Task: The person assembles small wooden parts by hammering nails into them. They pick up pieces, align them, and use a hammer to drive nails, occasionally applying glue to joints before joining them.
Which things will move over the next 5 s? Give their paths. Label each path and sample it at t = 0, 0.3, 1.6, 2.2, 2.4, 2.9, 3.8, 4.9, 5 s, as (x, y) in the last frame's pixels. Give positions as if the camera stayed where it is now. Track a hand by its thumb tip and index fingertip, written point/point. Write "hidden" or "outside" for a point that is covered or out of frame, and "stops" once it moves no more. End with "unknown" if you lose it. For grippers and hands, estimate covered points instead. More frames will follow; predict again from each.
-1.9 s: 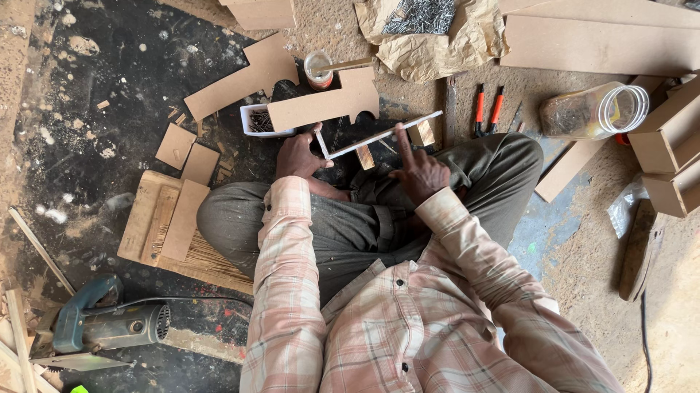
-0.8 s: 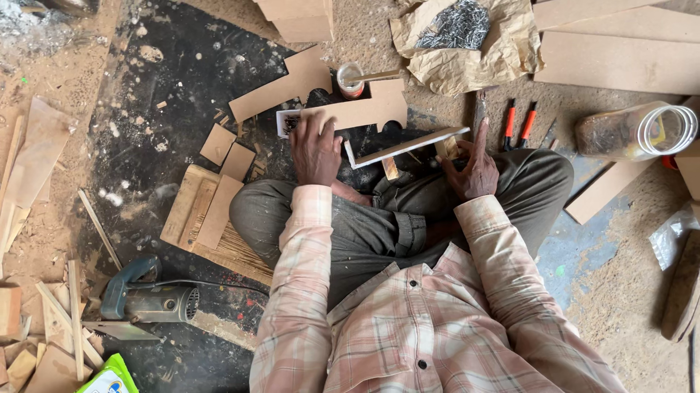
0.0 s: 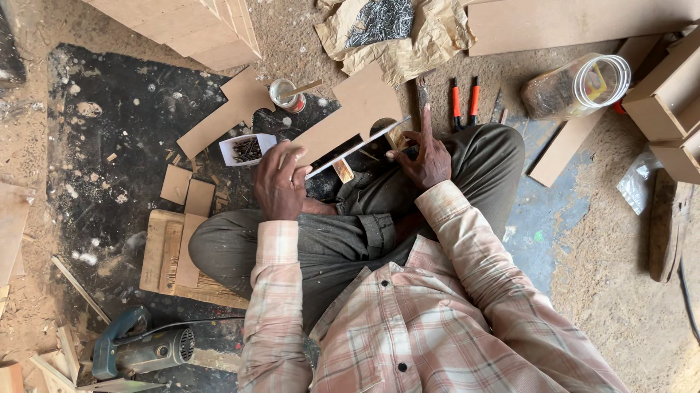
truck-shaped MDF side panel: (345, 120) (363, 125) (366, 125) (368, 123) (362, 127) stops
L-shaped wooden base with blocks: (355, 150) (352, 158) (344, 168) stops
left hand: (303, 166)/(299, 151) (321, 167)/(319, 150) (327, 168)/(321, 150) (319, 162)/(311, 145) (305, 169)/(296, 160) (311, 168)/(307, 164) (320, 176)/(304, 140) stops
right hand: (389, 156)/(431, 108) (388, 157)/(433, 107) (413, 124)/(463, 94) (405, 112)/(444, 72) (407, 112)/(445, 71) (409, 111)/(441, 68) (407, 116)/(440, 71) (394, 120)/(435, 70) (394, 122)/(435, 71)

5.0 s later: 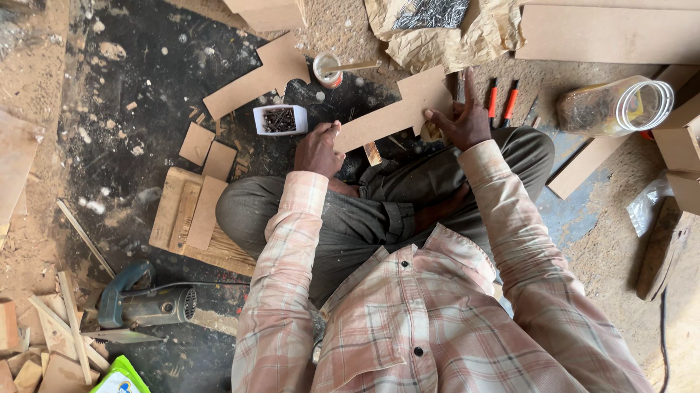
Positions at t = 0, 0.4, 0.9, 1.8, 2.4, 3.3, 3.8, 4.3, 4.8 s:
truck-shaped MDF side panel: (395, 116) (391, 118) (392, 120) (386, 124) (388, 125) (393, 123) (393, 124) (409, 117) (404, 121)
small red glue can with stick: (328, 71) (328, 71) (328, 71) (328, 71) (328, 71) (211, 70) (205, 68) stops
left hand: (342, 156)/(336, 122) (343, 163)/(332, 121) (397, 32)/(401, 28) (381, 48)/(352, 30) (329, 90)/(304, 29) (203, 74)/(185, 31) (367, 54)/(367, 54) (407, 12)/(405, 9) (404, 21)/(400, 6)
right hand: (428, 114)/(477, 69) (422, 116)/(473, 70) (419, 122)/(466, 77) (415, 124)/(465, 79) (420, 121)/(468, 73) (428, 119)/(473, 72) stops

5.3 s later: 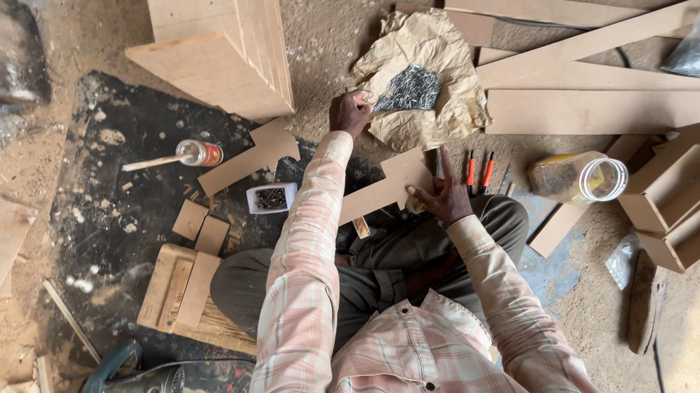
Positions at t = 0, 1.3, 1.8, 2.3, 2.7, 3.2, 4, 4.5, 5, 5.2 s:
hammer with wooden handle: (437, 165) (437, 165) (437, 165) (437, 165) (437, 165) (437, 165) (437, 165) (444, 160) (486, 147) (471, 178)
left hand: (372, 101)/(375, 91) (320, 221)/(320, 216) (329, 222)/(329, 215) (327, 224)/(329, 217) (327, 224)/(328, 218) (327, 225)/(324, 218) (334, 224)/(327, 222) (334, 226)/(327, 223) (338, 224)/(330, 219) (339, 222)/(330, 218)
right hand: (407, 190)/(448, 144) (412, 184)/(454, 140) (410, 183)/(454, 139) (408, 184)/(453, 139) (407, 183)/(452, 140) (408, 184)/(451, 142) (407, 187)/(450, 142) (426, 176)/(465, 136) (479, 175)/(537, 154) (459, 204)/(468, 198)

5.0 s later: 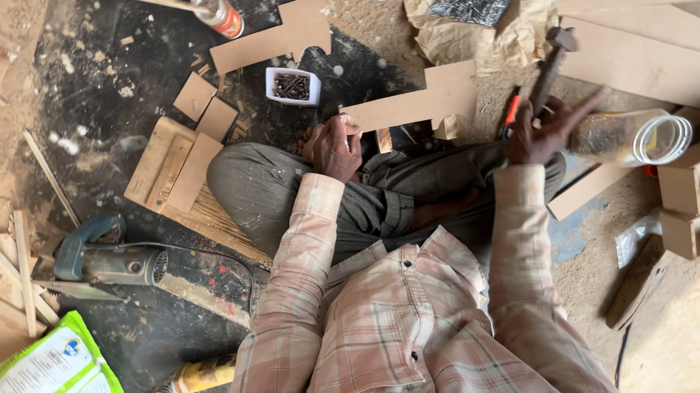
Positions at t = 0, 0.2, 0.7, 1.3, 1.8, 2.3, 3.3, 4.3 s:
hammer with wooden handle: (547, 74) (518, 109) (394, 139) (394, 139) (392, 136) (387, 139) (408, 95) (407, 95)
left hand: (357, 135)/(351, 125) (358, 134)/(351, 124) (361, 132)/(353, 120) (360, 131)/(353, 119) (362, 131)/(354, 119) (362, 131)/(350, 113) (357, 136)/(349, 107) (356, 133)/(357, 100)
right hand: (526, 110)/(602, 92) (495, 137)/(506, 133) (404, 168)/(415, 128) (402, 165)/(412, 128) (401, 165)/(409, 128) (402, 163)/(406, 129) (387, 126)/(430, 88) (386, 125)/(427, 87)

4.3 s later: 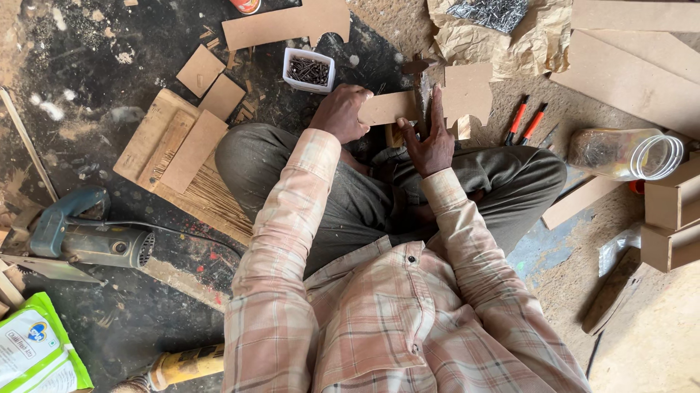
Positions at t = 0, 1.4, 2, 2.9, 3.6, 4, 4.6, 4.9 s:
truck-shaped MDF side panel: (432, 103) (436, 101) (435, 101) (434, 102) (429, 101) (414, 104) stops
hammer with wooden handle: (422, 93) (401, 136) (403, 132) (403, 129) (457, 141) (515, 103) (490, 93) (487, 92)
left hand: (365, 126)/(369, 93) (374, 125)/(368, 98) (369, 125)/(367, 100) (368, 122)/(369, 95) (365, 123)/(367, 90) (348, 125)/(353, 92) (403, 125)/(399, 80) (403, 126)/(399, 85)
right hand: (398, 122)/(441, 87) (416, 157)/(420, 125) (413, 158)/(423, 125) (412, 156)/(423, 124) (449, 163)/(473, 136) (479, 122)/(533, 102) (460, 112)/(507, 88) (462, 114)/(494, 90)

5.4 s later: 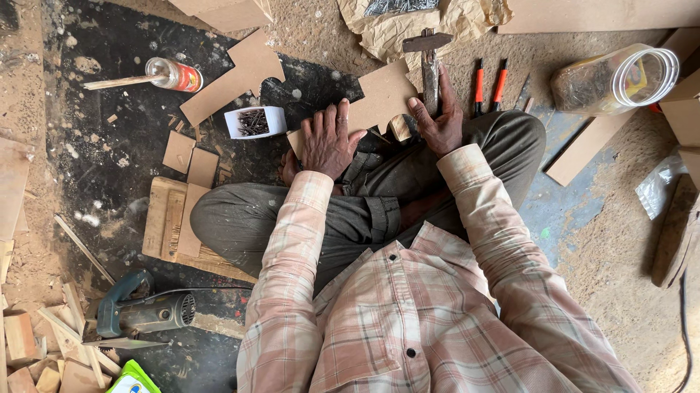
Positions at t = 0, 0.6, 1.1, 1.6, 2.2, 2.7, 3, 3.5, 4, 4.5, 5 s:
hammer with wooden handle: (430, 72) (428, 74) (427, 80) (425, 87) (425, 89) (424, 90) (429, 81) (433, 71) stops
left hand: (363, 132)/(342, 98) (362, 134)/(340, 98) (356, 80)/(352, 65) (366, 21)/(363, 13) (362, 7)/outside (358, 10)/outside (327, 40)/(332, 35) (335, 136)/(338, 131) (343, 135)/(343, 129) stops
right hand: (411, 101)/(440, 63) (409, 104)/(439, 68) (408, 107)/(437, 75) (406, 112)/(435, 80) (405, 114)/(433, 83) (405, 114)/(433, 84) (409, 108)/(437, 76) (413, 101)/(438, 65) stops

